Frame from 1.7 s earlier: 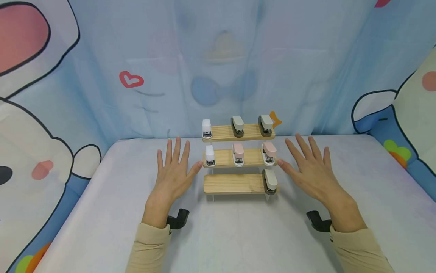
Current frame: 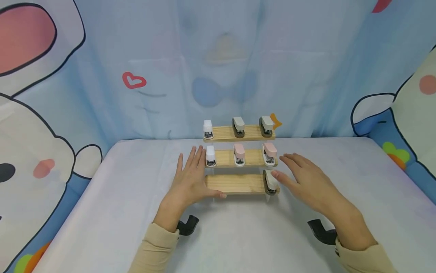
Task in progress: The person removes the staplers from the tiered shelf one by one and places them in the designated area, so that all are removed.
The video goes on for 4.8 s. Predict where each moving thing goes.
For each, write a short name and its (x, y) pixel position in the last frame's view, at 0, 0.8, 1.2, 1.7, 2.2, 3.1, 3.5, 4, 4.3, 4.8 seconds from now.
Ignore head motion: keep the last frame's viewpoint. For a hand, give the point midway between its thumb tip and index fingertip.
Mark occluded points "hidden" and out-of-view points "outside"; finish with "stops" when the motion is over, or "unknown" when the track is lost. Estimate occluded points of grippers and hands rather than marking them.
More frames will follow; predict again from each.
gray-green mini stapler: (270, 182) (270, 181) (273, 182) (276, 185) (285, 184) (296, 171) (297, 169) (297, 172) (296, 175) (296, 176)
right hand: (287, 164) (275, 177) (277, 182) (281, 182) (289, 181) (299, 169) (300, 169) (302, 172) (302, 175) (304, 177)

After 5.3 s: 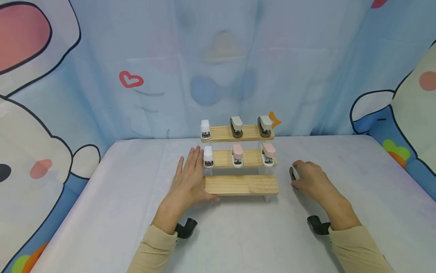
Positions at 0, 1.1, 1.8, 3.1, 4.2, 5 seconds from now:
pink mini stapler: (268, 153) (268, 153) (268, 153) (269, 156) (284, 155) (306, 157)
right hand: (302, 174) (299, 160) (279, 150) (275, 156) (287, 152) (307, 153)

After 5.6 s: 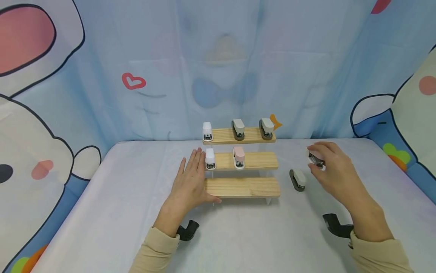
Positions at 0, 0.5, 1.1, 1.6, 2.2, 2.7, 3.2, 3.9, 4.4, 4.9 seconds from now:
pink mini stapler: (317, 160) (321, 161) (322, 168) (320, 172) (319, 178) stops
right hand: (319, 157) (323, 160) (324, 165) (325, 171) (324, 176) (323, 175) (320, 161) (302, 152) (279, 152) (255, 157)

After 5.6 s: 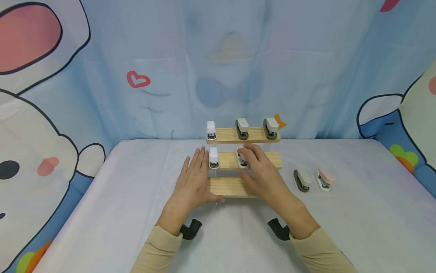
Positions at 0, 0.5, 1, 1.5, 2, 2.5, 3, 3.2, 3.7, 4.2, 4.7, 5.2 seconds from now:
pink mini stapler: (243, 158) (246, 158) (245, 158) (249, 157) (254, 157) (264, 155) (279, 157) (285, 157) (298, 156) (307, 155) (316, 155) (333, 161)
right hand: (251, 160) (258, 158) (255, 157) (259, 156) (262, 155) (273, 154) (285, 154) (291, 155) (302, 155) (310, 154) (320, 153) (334, 157)

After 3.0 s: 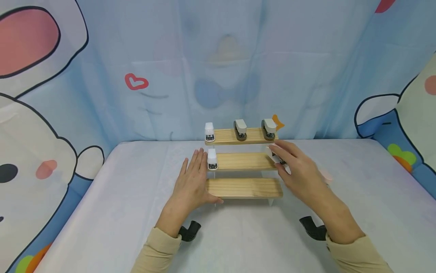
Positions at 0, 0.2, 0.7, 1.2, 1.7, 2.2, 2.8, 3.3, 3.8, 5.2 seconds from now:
pink mini stapler: (277, 158) (283, 158) (296, 157) (305, 156) (314, 155) (331, 162) (341, 167) (343, 171) (343, 176) (344, 180)
right hand: (283, 155) (288, 155) (300, 155) (308, 154) (318, 153) (332, 157) (341, 162) (345, 167) (347, 171) (345, 162)

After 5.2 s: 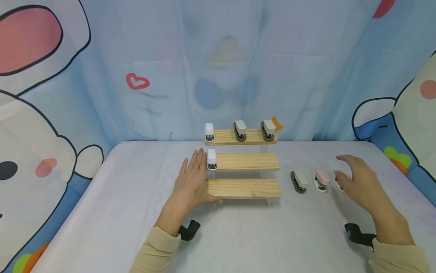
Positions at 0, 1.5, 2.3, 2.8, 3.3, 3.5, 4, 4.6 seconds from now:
white mini stapler: (212, 159) (212, 159) (212, 159) (212, 159) (213, 160) (217, 160) (227, 162) (234, 163)
right hand: (343, 163) (275, 153) (239, 157) (229, 159) (225, 161) (226, 160) (235, 161) (240, 161)

